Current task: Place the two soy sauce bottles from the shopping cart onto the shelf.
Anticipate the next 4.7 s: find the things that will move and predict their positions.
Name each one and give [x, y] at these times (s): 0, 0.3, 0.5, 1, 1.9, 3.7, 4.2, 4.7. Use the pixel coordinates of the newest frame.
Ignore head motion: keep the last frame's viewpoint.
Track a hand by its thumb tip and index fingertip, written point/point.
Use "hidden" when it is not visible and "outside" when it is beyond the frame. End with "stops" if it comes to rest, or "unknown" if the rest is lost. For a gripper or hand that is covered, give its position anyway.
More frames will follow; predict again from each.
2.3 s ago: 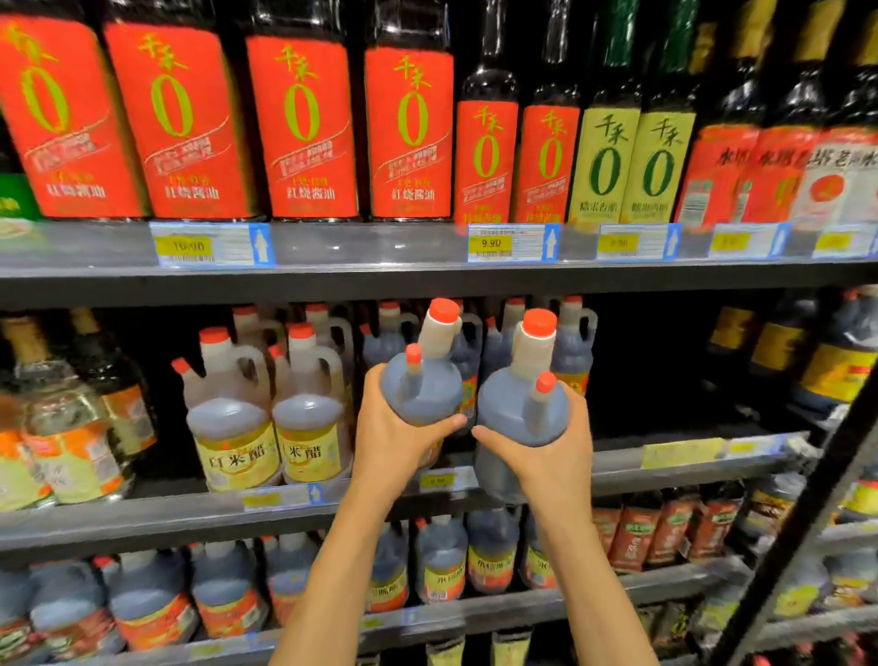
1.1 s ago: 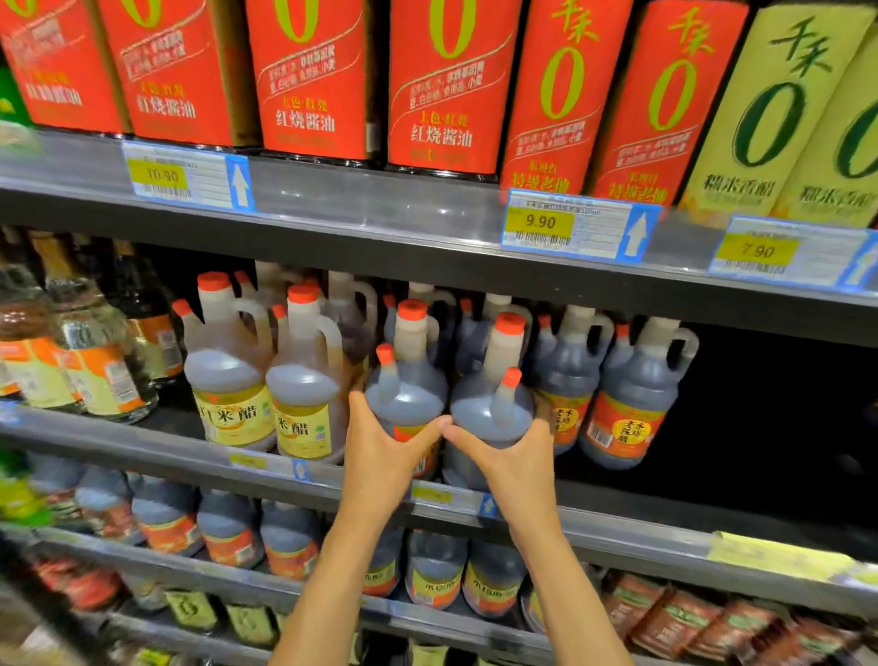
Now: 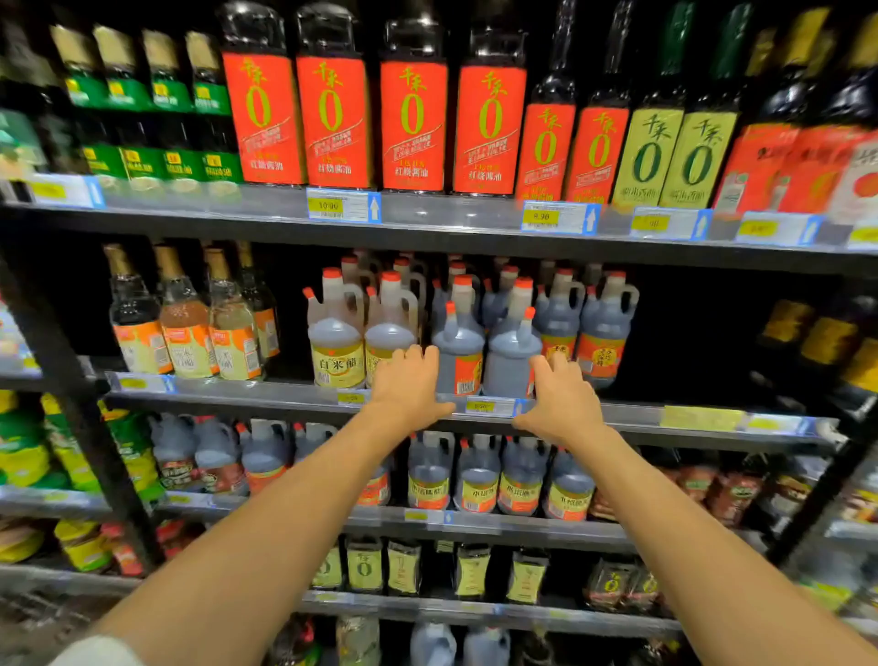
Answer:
left hand: [458, 402]/[430, 356] [445, 430]/[422, 374] [442, 446]/[415, 392] [296, 610]/[260, 521] unknown
right hand: [511, 417]/[534, 366] [525, 448]/[541, 382] [532, 467]/[541, 397] [402, 588]/[405, 483] outside outside outside outside

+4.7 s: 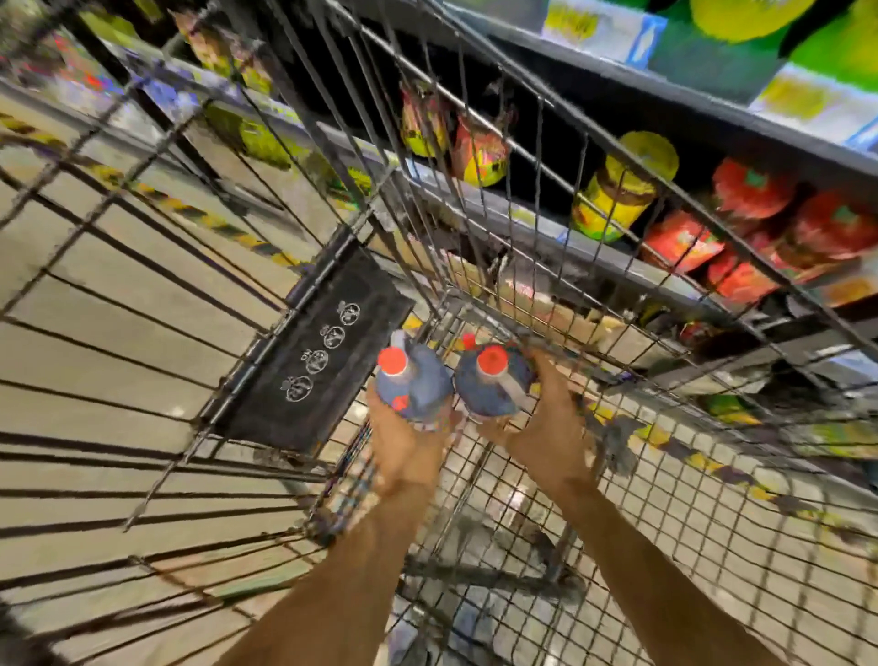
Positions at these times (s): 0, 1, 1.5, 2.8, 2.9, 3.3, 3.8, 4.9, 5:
dark soy sauce jug with orange label: [413, 383] [525, 339] hidden hidden hidden hidden hidden hidden hidden
dark soy sauce jug with orange label: [492, 380] outside hidden hidden hidden hidden hidden hidden hidden
left hand: [459, 411]/[401, 373] [659, 485]/[582, 312] unknown
right hand: [474, 425]/[526, 350] [710, 549]/[774, 447] unknown

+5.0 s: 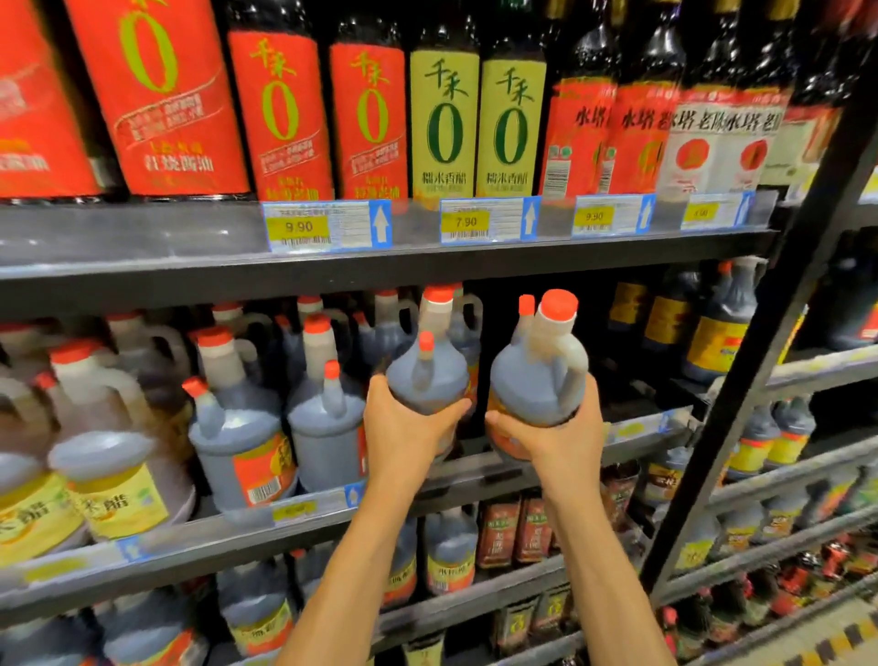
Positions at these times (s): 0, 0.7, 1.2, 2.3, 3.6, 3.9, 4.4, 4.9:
dark soy sauce jug with orange label: [243, 437] [243, 437] [243, 437] [243, 437] [235, 433] [227, 438] [237, 446] [229, 422]
dark soy sauce jug with orange label: [427, 376] [424, 389] [422, 398] [406, 417] stops
dark soy sauce jug with orange label: [536, 382] [488, 374] [482, 386] stops
left hand: [468, 400]/[412, 378] [461, 398]/[376, 376] [452, 426]/[369, 393] [248, 442]/[181, 385] [222, 380]/[203, 389] [209, 379]/[202, 377] [219, 386]/[216, 376] [357, 386]/[349, 350]
right hand: [489, 411]/[548, 361] [460, 404]/[498, 356] [459, 418]/[491, 371] [315, 416]/[337, 364] [290, 395]/[332, 341] [282, 378]/[331, 343] [308, 388]/[337, 355] [474, 373]/[474, 335]

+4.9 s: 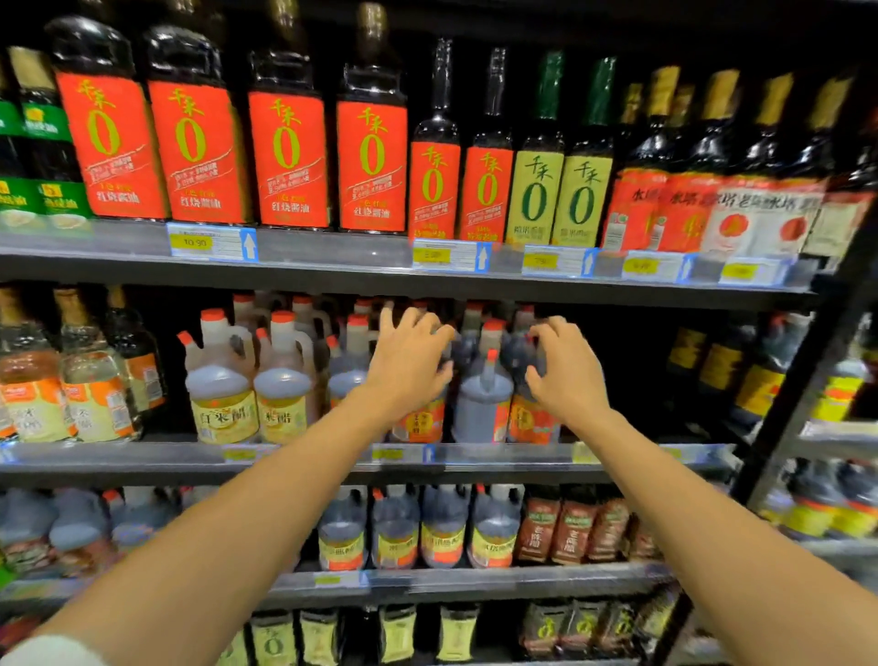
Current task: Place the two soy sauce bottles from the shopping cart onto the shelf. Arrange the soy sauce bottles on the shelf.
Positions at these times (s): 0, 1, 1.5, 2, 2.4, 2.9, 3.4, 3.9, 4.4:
left hand: [447, 365]/[445, 341] [494, 351]/[480, 310] [492, 352]/[475, 324] [489, 363]/[493, 334] [606, 405]/[596, 358] outside/[865, 417] outside outside outside
right hand: [531, 371]/[535, 343] [533, 356]/[557, 347] [526, 362]/[551, 362] [553, 373]/[570, 328] [638, 426]/[648, 373] outside outside outside outside

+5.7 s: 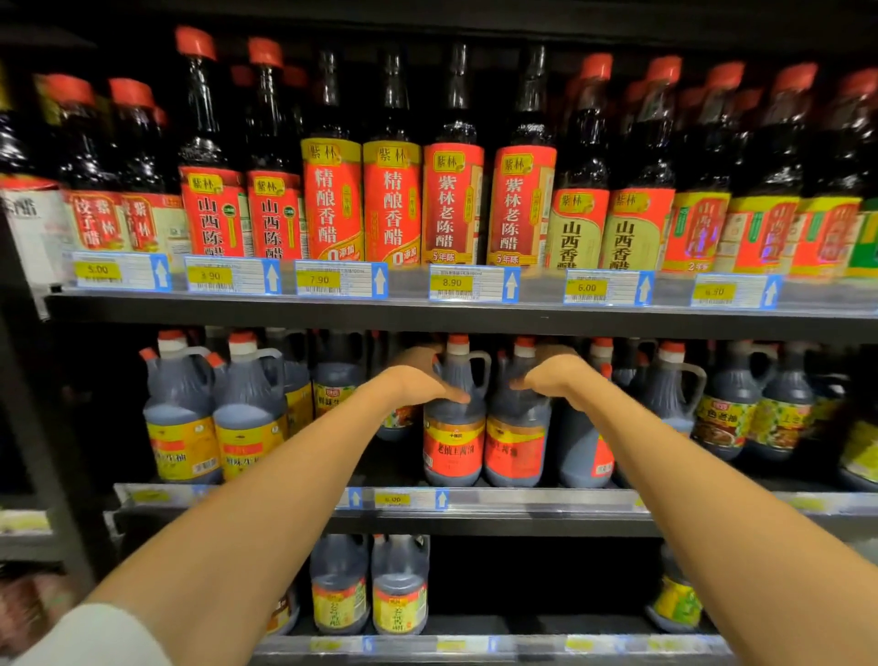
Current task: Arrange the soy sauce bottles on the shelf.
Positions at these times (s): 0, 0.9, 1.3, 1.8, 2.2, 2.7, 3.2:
dark soy sauce jug with red label: [587, 433] [587, 433] [587, 433] [587, 433] [595, 423] [597, 419] [602, 420]
left hand: [474, 398]/[446, 363] [504, 422]/[503, 363] [594, 439]/[559, 415] [631, 413]/[588, 396] [631, 403]/[576, 392] [628, 407]/[570, 378] [615, 407]/[561, 361]
right hand: [507, 380]/[533, 379] [594, 414]/[598, 385] [666, 424]/[685, 403] [667, 418]/[697, 382] [650, 396]/[686, 397] [649, 395]/[658, 371] [658, 400]/[655, 372]

